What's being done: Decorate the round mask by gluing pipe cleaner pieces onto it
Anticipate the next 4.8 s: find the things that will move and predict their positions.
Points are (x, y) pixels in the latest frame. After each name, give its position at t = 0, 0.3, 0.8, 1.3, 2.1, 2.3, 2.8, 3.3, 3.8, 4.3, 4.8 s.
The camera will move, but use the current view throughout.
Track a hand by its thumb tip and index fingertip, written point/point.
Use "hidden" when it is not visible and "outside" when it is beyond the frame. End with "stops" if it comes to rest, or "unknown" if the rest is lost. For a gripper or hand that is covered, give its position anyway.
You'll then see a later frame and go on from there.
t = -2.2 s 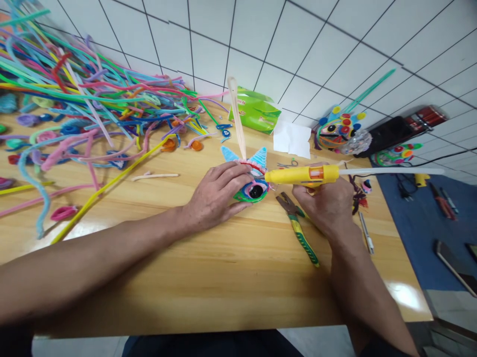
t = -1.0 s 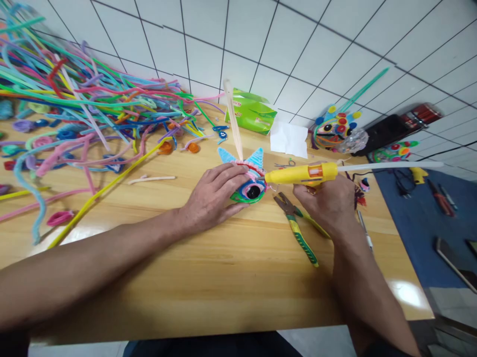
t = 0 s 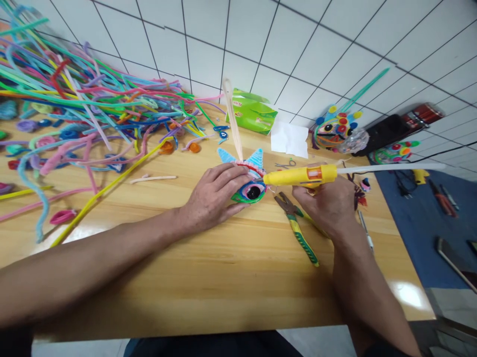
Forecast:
yellow hot glue gun: (308, 176) (313, 175) (310, 175) (315, 174) (309, 175) (327, 165) (338, 159) (334, 162) stops
left hand: (248, 203)/(255, 179) (248, 203)/(254, 179) (249, 203)/(254, 179) (248, 203)/(254, 179) (248, 203)/(254, 179) (248, 203)/(255, 178) (247, 201)/(253, 181) (247, 203)/(254, 182) (252, 215)/(259, 188) (251, 214)/(260, 189) (252, 216)/(263, 194)
right hand: (299, 183)/(302, 181) (301, 183)/(302, 180) (300, 183)/(301, 179) (302, 182)/(305, 183) (298, 182)/(303, 186) (305, 174)/(310, 179) (329, 165)/(332, 164) (324, 181)/(329, 183) (258, 179)/(263, 170) (259, 181)/(261, 171) (258, 184)/(265, 177)

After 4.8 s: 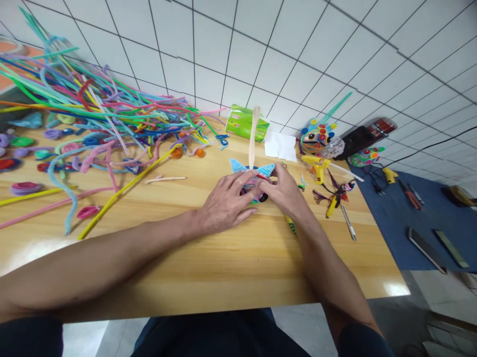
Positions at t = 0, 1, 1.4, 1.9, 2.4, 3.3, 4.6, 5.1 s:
round pipe cleaner mask with blue ears: (252, 184) (248, 187) (247, 188) (248, 188) (250, 184) (250, 175) stops
left hand: (253, 208)/(262, 189) (251, 183)/(247, 172) (253, 185)/(253, 178) (253, 185)/(252, 177) (258, 179)/(254, 173) (253, 166)/(252, 165) (250, 168)/(252, 162) (249, 168)/(251, 162)
right hand: (257, 181)/(262, 176) (254, 182)/(260, 178) (256, 184)/(258, 182) (257, 187)/(257, 180) (259, 180)/(259, 175) (261, 171)/(260, 166) (264, 170)/(264, 171) (263, 168)/(264, 171)

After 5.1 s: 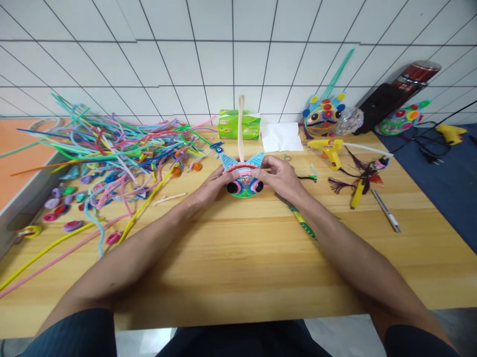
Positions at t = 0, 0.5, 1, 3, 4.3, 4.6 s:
round pipe cleaner mask with blue ears: (243, 178) (239, 172) (235, 166) (241, 141) (218, 147) (218, 147)
right hand: (250, 171)/(257, 171) (270, 160)/(266, 157) (293, 158)/(291, 158) (265, 172)/(267, 163) (264, 176)/(263, 173) (263, 178)/(261, 174)

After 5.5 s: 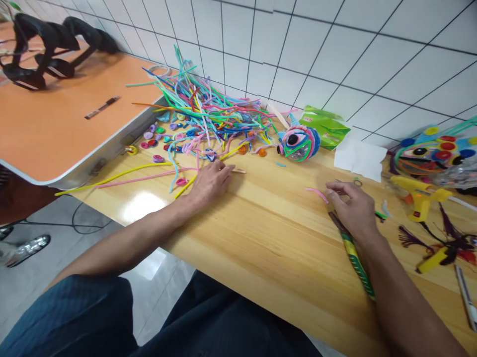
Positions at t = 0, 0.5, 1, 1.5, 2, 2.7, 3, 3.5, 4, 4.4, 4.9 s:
short peach pipe cleaner: (236, 171) (267, 183) (294, 198) (301, 196) (303, 197) (298, 196) (283, 203) stops
short blue pipe cleaner: hidden hidden hidden hidden hidden hidden hidden hidden hidden (263, 186) (293, 197)
left hand: (229, 176)/(234, 171) (265, 183)/(261, 188) (292, 203)/(283, 210) (289, 205)/(276, 209) (288, 204)/(281, 210) (284, 205)/(278, 212) (241, 152)/(240, 164) (186, 128)/(184, 128) (165, 119)/(160, 123) (263, 196)/(251, 199) (302, 202)/(285, 203)
right hand: (327, 190)/(324, 189) (317, 193)/(316, 184) (294, 198)/(293, 201) (310, 188)/(314, 190) (315, 188)/(320, 193) (298, 198)/(304, 188) (286, 204)/(284, 208) (277, 208)/(275, 212) (279, 205)/(274, 206) (290, 205)/(295, 180) (298, 198)/(294, 203)

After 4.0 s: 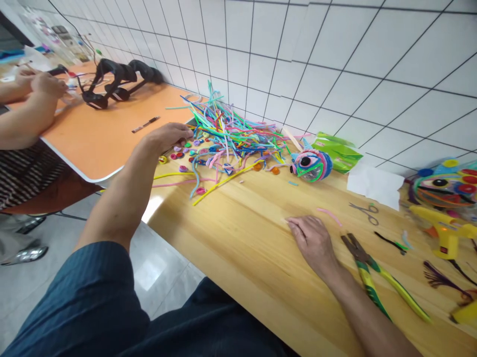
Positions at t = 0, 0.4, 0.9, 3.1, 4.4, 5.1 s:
round pipe cleaner mask with blue ears: (312, 166) (312, 166) (312, 166) (329, 200) stops
short blue pipe cleaner: hidden (277, 201) (305, 215) (339, 211) (332, 207) (332, 204)
left hand: (194, 137)/(189, 140) (276, 210)/(265, 212) (314, 220)/(296, 221) (329, 220)/(317, 185) (323, 199)/(318, 187) (322, 195)/(320, 189)
right hand: (290, 223)/(285, 223) (302, 222)/(307, 199) (309, 217)/(306, 221) (349, 208)/(347, 208) (349, 207)/(346, 213) (351, 207)/(348, 212)

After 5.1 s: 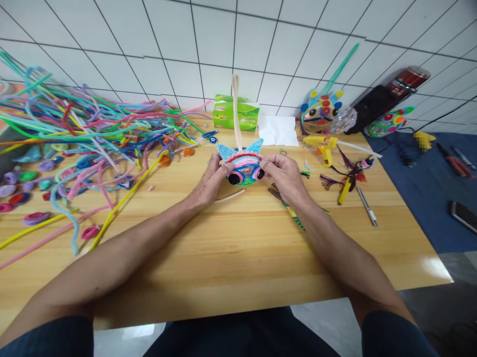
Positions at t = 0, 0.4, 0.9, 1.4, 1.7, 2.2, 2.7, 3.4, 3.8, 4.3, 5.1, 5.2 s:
round pipe cleaner mask with blue ears: (244, 168) (241, 169) (241, 169) (243, 168) (234, 150) (216, 146) stops
green and yellow pliers: (289, 209) (289, 209) (289, 209) (289, 209) (289, 209) (289, 209) (290, 204) (303, 198) (295, 208) (265, 195) (265, 184) (266, 184)
short blue pipe cleaner: (246, 168) (249, 171) (250, 171) (255, 172) (259, 161) (254, 181) (259, 189) (253, 193) (261, 211) (256, 196) (245, 174) (246, 175)
left hand: (233, 164)/(232, 157) (244, 169)/(231, 157) (246, 171)/(231, 160) (251, 188)/(230, 167) (240, 164)/(214, 137) (254, 183)/(261, 182) (258, 192)/(256, 196) (253, 196)/(250, 201) (270, 211)/(261, 213) (262, 195)/(256, 196) (243, 175)/(242, 183) (243, 176)/(243, 184)
right hand: (260, 163)/(260, 168) (259, 162)/(260, 168) (257, 167)/(263, 165) (258, 167)/(264, 162) (272, 160)/(278, 154) (263, 182)/(267, 173) (278, 206)/(284, 185) (308, 201)/(297, 206) (302, 205)/(288, 211) (249, 221)/(253, 211) (257, 205)/(254, 187) (257, 205)/(253, 189)

